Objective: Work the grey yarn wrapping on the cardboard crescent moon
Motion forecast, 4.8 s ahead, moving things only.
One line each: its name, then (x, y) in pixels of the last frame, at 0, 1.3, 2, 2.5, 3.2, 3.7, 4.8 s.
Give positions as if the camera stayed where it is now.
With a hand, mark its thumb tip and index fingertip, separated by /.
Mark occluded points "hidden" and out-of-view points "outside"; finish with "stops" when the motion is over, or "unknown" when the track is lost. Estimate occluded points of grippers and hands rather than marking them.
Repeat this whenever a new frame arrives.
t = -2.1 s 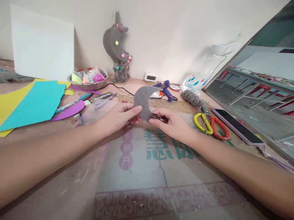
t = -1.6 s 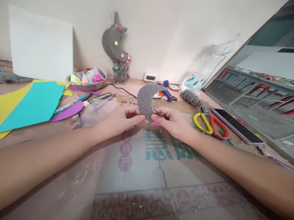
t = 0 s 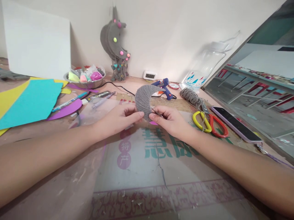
grey yarn-wrapped cardboard crescent moon: (142, 100) (139, 98) (138, 96) (139, 96) (138, 97) stops
left hand: (145, 114)/(140, 123) (143, 108)/(137, 118) stops
right hand: (150, 116)/(151, 121) (152, 121)/(147, 113) (153, 118)/(154, 115) stops

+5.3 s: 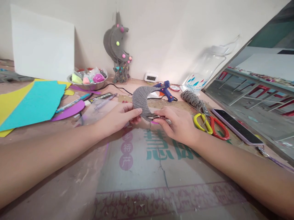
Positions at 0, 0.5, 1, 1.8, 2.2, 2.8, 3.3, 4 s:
grey yarn-wrapped cardboard crescent moon: (140, 100) (141, 100) (141, 101) (141, 100) (141, 100) (143, 98) (150, 95) (151, 92)
small metal thread snips: (157, 117) (156, 119) (155, 119) (156, 118) (155, 119) (163, 113) (165, 113) (166, 110)
left hand: (144, 110)/(140, 119) (145, 111)/(140, 119) (144, 112)/(140, 120) (144, 111)/(140, 120) (145, 112)/(140, 120) (147, 110)/(142, 118) (148, 109)/(139, 120) (132, 103)/(131, 110)
right hand: (156, 120)/(156, 116) (154, 121)/(155, 117) (154, 121)/(155, 119) (155, 120)/(155, 117) (154, 121)/(154, 118) (151, 114)/(155, 121) (154, 111)/(157, 118) (156, 107)/(158, 116)

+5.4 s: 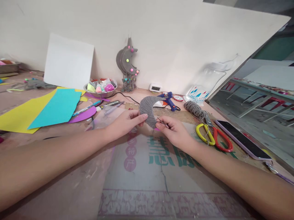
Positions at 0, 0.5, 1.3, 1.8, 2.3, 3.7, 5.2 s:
small metal thread snips: (164, 123) (162, 124) (159, 127) (164, 123) stops
left hand: (148, 115)/(142, 126) (148, 115)/(141, 125) (147, 115)/(140, 126) (148, 116)/(140, 126) (149, 123)/(148, 128) (151, 123)/(146, 129) (151, 124)/(149, 128)
right hand: (156, 123)/(157, 128) (154, 125)/(156, 130) (155, 129)/(152, 121) (155, 125)/(156, 122) (152, 127)/(156, 132) (155, 124)/(157, 130) (155, 126)/(152, 128)

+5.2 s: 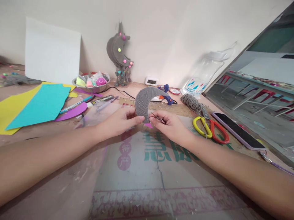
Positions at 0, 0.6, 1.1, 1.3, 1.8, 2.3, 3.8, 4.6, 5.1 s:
grey yarn-wrapped cardboard crescent moon: (142, 101) (141, 101) (141, 100) (141, 100) (143, 102) (144, 100) (134, 96) (140, 99) (143, 95)
small metal thread snips: (158, 119) (159, 115) (160, 119) (160, 116) (160, 117) (159, 117) (153, 123) (158, 117) (159, 115)
right hand: (150, 120)/(148, 122) (151, 117)/(152, 123) (150, 120)/(148, 123) (151, 117)/(152, 123) (150, 119)/(151, 121) (150, 118)/(153, 121) (152, 126)/(142, 120) (148, 118)/(154, 125) (150, 115)/(154, 121)

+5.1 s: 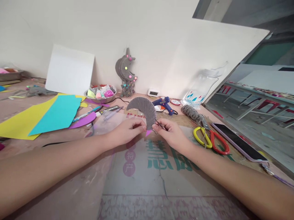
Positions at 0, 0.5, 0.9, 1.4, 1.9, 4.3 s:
grey yarn-wrapped cardboard crescent moon: (147, 108) (148, 106) (146, 107) (142, 110) (141, 111) hidden
small metal thread snips: (161, 125) (162, 123) (160, 124) (161, 122) (158, 122) (142, 132)
right hand: (153, 125)/(156, 131) (153, 123)/(156, 129) (151, 123)/(153, 129) (154, 123)/(152, 129) (158, 124)/(154, 122) (137, 142)/(143, 159)

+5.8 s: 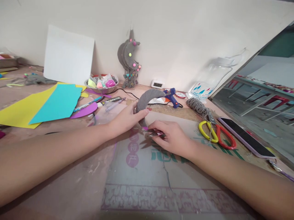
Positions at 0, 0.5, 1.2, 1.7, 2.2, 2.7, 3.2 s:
small metal thread snips: (157, 133) (155, 125) (151, 127) (151, 127) (151, 126) (150, 128) (152, 126)
right hand: (153, 135)/(149, 131) (154, 127)/(149, 119) (152, 129)/(147, 125) stops

